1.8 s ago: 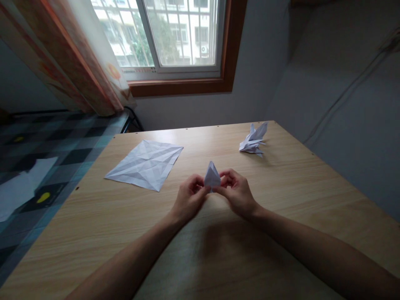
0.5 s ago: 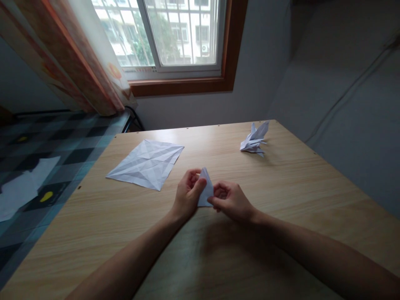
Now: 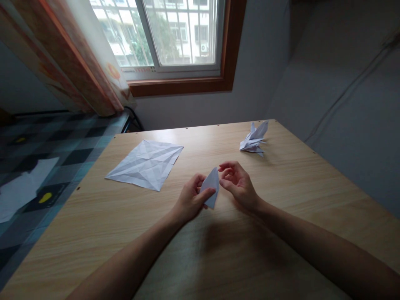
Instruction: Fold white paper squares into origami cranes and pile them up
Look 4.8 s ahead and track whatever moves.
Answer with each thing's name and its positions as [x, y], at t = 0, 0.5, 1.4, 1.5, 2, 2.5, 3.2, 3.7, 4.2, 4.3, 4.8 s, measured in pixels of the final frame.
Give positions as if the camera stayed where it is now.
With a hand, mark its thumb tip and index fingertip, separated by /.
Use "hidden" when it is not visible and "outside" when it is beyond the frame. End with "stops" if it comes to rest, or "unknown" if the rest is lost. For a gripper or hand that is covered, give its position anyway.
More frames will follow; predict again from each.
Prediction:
white origami paper crane: [211, 187] [213, 190] [213, 187] [213, 187] [211, 186] [216, 179] [214, 187] [210, 190] [214, 189] [213, 188] [217, 182]
left hand: [217, 189]/[208, 186] [218, 192]/[208, 189] [218, 192]/[207, 189] [218, 192]/[207, 189] [214, 186]/[208, 186] [212, 189]/[205, 189] [214, 195]/[215, 194] [212, 194]/[213, 200] [206, 190]/[203, 193] [205, 188]/[202, 186] [203, 175]/[199, 182]
right hand: [220, 180]/[221, 169] [222, 181]/[225, 176] [218, 181]/[223, 180] [218, 179]/[223, 180] [218, 180]/[222, 167] [219, 180]/[225, 185] [215, 196]/[216, 189] [211, 195]/[217, 192] [225, 187]/[226, 193] [226, 187]/[228, 193] [238, 170]/[240, 177]

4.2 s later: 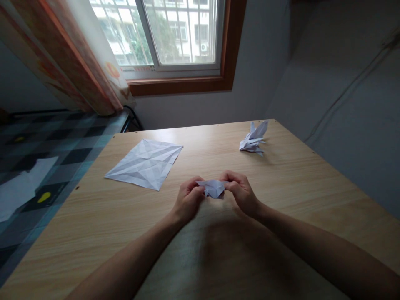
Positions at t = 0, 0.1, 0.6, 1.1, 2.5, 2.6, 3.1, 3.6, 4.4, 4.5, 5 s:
white origami paper crane: [213, 188] [212, 188] [216, 181] [214, 168] [236, 141] [237, 142] [236, 148] stops
creased white paper square: [147, 163] [147, 163] [147, 163] [147, 163] [147, 163] [147, 163] [165, 163] [205, 189] [201, 190] [201, 187] [202, 185]
left hand: [205, 189]/[202, 193] [204, 188]/[201, 185] [202, 175]/[199, 181] [189, 169]/[185, 176] [187, 168]/[188, 175] [185, 166]/[185, 172] [179, 179]/[175, 168] [212, 207]/[206, 177] [183, 191]/[174, 168] [182, 189]/[171, 167] unknown
right hand: [224, 186]/[225, 192] [225, 187]/[227, 193] [237, 170]/[239, 177] [242, 163]/[245, 168] [256, 148]/[253, 151] [257, 148]/[255, 151] [262, 152]/[266, 151] [206, 204]/[205, 174] [224, 186]/[230, 165] [226, 183]/[231, 165] [224, 182]/[220, 172]

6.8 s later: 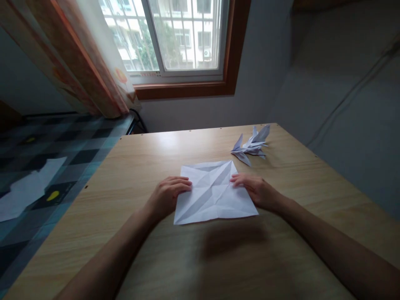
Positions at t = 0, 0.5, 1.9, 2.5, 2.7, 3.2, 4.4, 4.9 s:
creased white paper square: [211, 189] [212, 184] [204, 182] [207, 183] [208, 183] [205, 185] [198, 183] [199, 181]
left hand: [188, 190]/[192, 192] [185, 197]/[192, 194] [199, 197]/[196, 178] [185, 186]/[187, 173] [190, 188]/[194, 176] [204, 200]/[207, 196] [203, 201]/[204, 202] [200, 195]/[210, 188]
right hand: [240, 189]/[233, 188] [240, 191]/[231, 189] [206, 194]/[205, 173] [229, 197]/[225, 181] [224, 203]/[221, 188] [225, 209]/[226, 215] [223, 195]/[218, 186] [223, 193]/[216, 191]

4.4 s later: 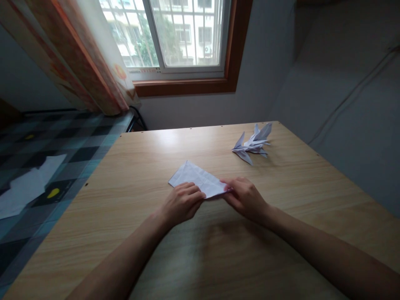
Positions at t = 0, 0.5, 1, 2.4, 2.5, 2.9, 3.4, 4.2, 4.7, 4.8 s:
creased white paper square: [200, 181] [200, 179] [197, 181] [198, 172] [200, 175] [207, 187] [211, 198] [214, 190] [212, 182] [212, 181]
left hand: [204, 199]/[205, 200] [201, 194]/[211, 186] [210, 206]/[211, 186] [194, 179]/[199, 175] [193, 177]/[195, 174] [195, 174]/[186, 162] [195, 185]/[198, 169] [214, 219]/[207, 200] [206, 191]/[212, 178] [204, 191]/[213, 181]
right hand: [225, 193]/[220, 184] [225, 192]/[218, 189] [229, 197]/[225, 198] [229, 192]/[222, 184] [226, 194]/[219, 188] [224, 198]/[213, 201] [225, 205]/[218, 202] [234, 202]/[233, 204] [230, 183]/[225, 174] [229, 183]/[223, 177]

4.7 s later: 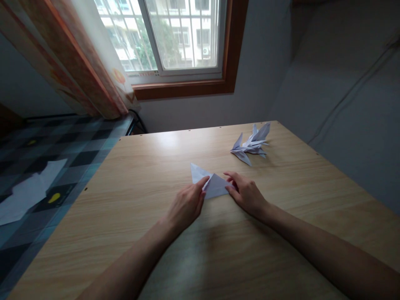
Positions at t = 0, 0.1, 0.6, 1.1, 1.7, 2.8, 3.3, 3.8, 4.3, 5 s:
left hand: [204, 193]/[210, 181] [202, 194]/[211, 184] [212, 206]/[216, 187] [207, 198]/[211, 189] [204, 187]/[199, 198] [216, 204]/[197, 166] [215, 203]/[198, 168] [199, 188]/[194, 165] [197, 202]/[209, 192] [203, 210]/[209, 194]
right hand: [228, 185]/[223, 176] [227, 186]/[221, 180] [240, 195]/[238, 199] [238, 184]/[235, 189] [215, 190]/[212, 186] [201, 194]/[205, 179] [212, 189]/[212, 174] [219, 182]/[207, 178] [216, 191]/[210, 174] [221, 202]/[217, 177]

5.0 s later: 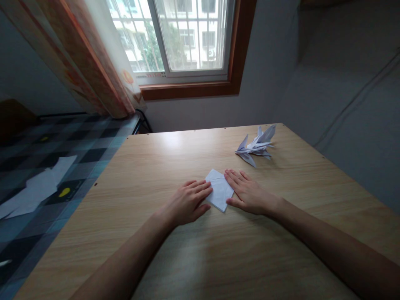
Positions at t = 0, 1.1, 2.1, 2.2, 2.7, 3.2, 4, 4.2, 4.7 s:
left hand: [209, 208]/[215, 192] [208, 193]/[206, 198] [215, 205]/[215, 197] [215, 205]/[214, 197] [212, 200]/[211, 187] [215, 208]/[215, 185] stops
right hand: [226, 201]/[222, 176] [229, 196]/[229, 200] [238, 203]/[237, 208] [239, 204]/[239, 209] [222, 223]/[215, 224] [239, 190]/[226, 191] [223, 185]/[220, 182] [222, 198]/[218, 198] [234, 194]/[225, 192]

